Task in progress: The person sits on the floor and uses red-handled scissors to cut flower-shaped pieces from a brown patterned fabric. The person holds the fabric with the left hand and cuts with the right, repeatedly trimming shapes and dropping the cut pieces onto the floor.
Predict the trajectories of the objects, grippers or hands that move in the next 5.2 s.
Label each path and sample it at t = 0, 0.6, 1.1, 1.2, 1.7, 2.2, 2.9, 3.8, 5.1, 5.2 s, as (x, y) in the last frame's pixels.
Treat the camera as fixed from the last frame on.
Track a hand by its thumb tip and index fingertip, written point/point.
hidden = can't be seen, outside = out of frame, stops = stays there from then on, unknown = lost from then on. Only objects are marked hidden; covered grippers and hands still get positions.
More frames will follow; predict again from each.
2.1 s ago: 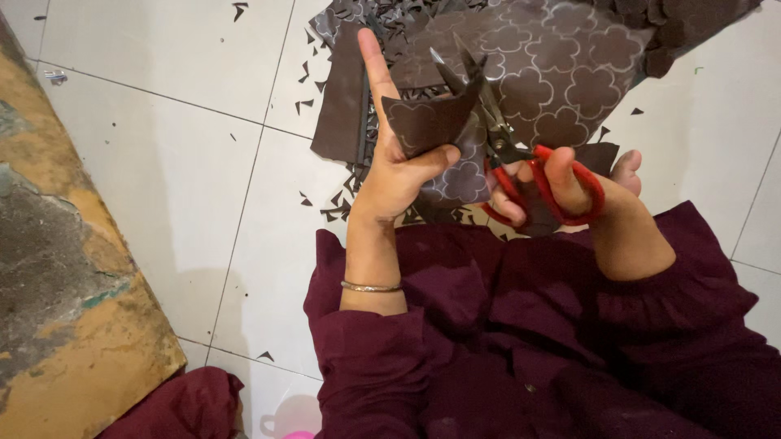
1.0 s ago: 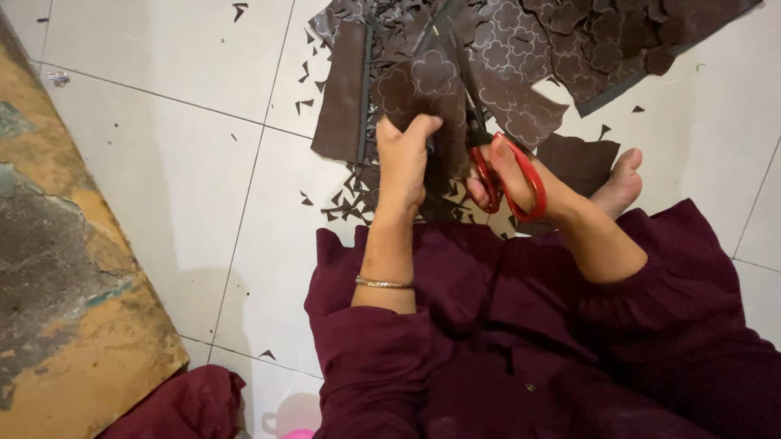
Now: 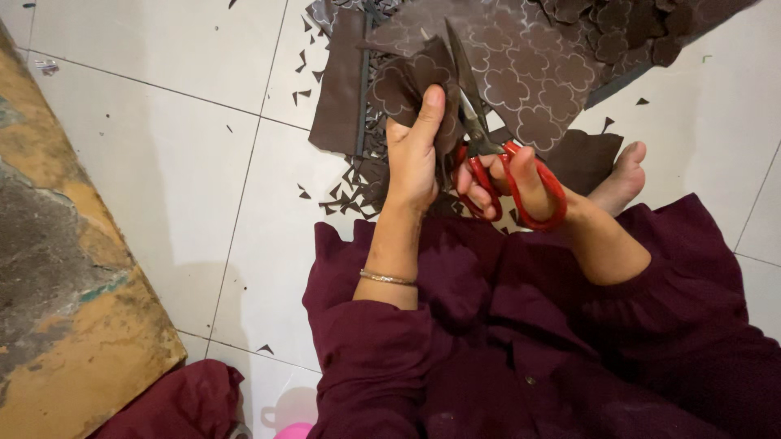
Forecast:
red-handled scissors: (481, 140) (520, 98) (626, 47) (624, 47) (519, 98) (479, 135) (486, 134) stops
small brown fabric piece with flower outlines: (412, 80) (415, 71) (464, 107) (464, 113) (394, 83) (402, 79) (412, 81) (409, 81) (418, 83) (419, 86)
large brown flower-patterned fabric sheet: (525, 73) (488, 64) (515, 83) (515, 86) (490, 41) (499, 55) (506, 61) (507, 61) (513, 64) (513, 65)
left hand: (433, 92)/(448, 85) (411, 88)/(428, 78) (462, 128)/(470, 115) (464, 134)/(471, 131) (408, 86)/(417, 84) (425, 87)/(430, 87) (434, 91)/(441, 94) (431, 97)/(434, 89) (439, 108)/(402, 25) (437, 108)/(407, 28)
right hand: (537, 153)/(470, 195) (489, 129)/(495, 135) (568, 77)/(574, 68) (566, 76)/(574, 69) (510, 120)/(489, 117) (486, 166)/(460, 158) (484, 161)/(474, 160) (515, 160)/(494, 168) stops

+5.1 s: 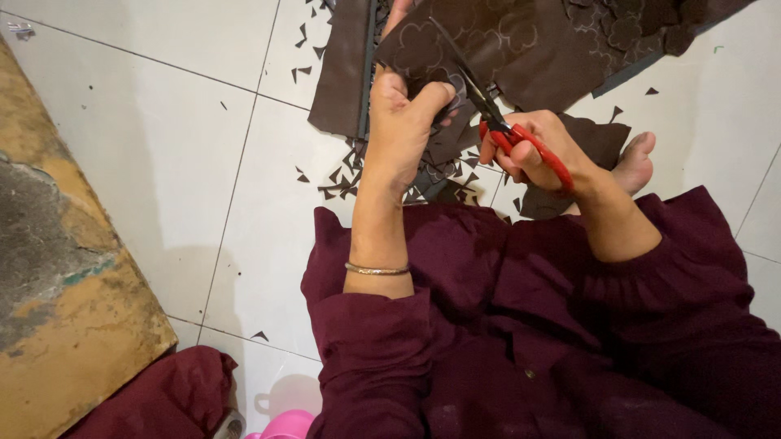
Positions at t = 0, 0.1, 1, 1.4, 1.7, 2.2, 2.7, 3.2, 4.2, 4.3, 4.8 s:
red-handled scissors: (494, 119) (497, 120) (497, 120) (497, 121) (501, 121) (501, 116) (494, 122) (501, 121) (507, 121) (506, 122) (511, 117)
small brown fabric piece with flower outlines: (425, 63) (425, 67) (444, 72) (445, 75) (451, 77) (451, 76) (444, 91) (447, 101) (431, 94) (432, 95) (437, 92)
large brown flower-patterned fabric sheet: (525, 46) (525, 47) (529, 51) (530, 51) (534, 53) stops
left hand: (445, 90)/(409, 0) (443, 90)/(415, 3) (456, 77)/(426, 15) (457, 82)/(430, 16) (466, 84)/(435, 17) (461, 85)/(434, 17) (451, 70)/(428, 19) (461, 80)/(435, 21) (455, 85)/(431, 22) (458, 90)/(434, 19) (459, 95)/(437, 22)
right hand: (525, 151)/(492, 163) (522, 150)/(494, 161) (539, 146)/(494, 162) (541, 147)/(488, 161) (542, 143)/(488, 160) (544, 144)/(498, 161) (536, 148)/(492, 166) (544, 147)/(494, 163) (543, 139)/(505, 164) (547, 142)/(499, 167) (548, 126)/(510, 169)

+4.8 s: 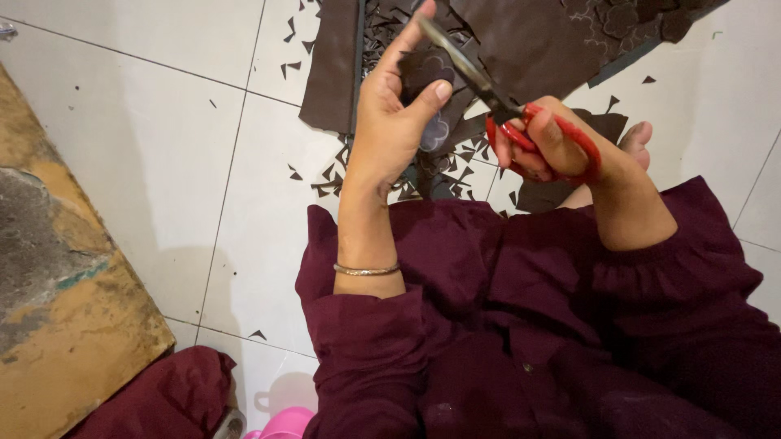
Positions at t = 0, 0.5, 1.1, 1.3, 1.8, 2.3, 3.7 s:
red-handled scissors: (505, 110) (506, 98) (529, 46) (547, 50) (569, 41) (506, 76) (483, 108)
small brown fabric piece with flower outlines: (430, 85) (424, 83) (425, 95) (479, 94) (474, 71) (406, 49) (405, 49)
left hand: (452, 88)/(427, 13) (428, 91)/(409, 12) (444, 79)/(438, 58) (471, 90)/(472, 65) (496, 94)/(465, 48) (437, 63)/(424, 52) (437, 58)/(419, 48)
right hand: (542, 118)/(505, 162) (495, 127)/(518, 126) (504, 79)/(506, 64) (508, 85)/(515, 65) (521, 74)/(530, 54) (484, 101)/(496, 85) (475, 126)/(478, 125)

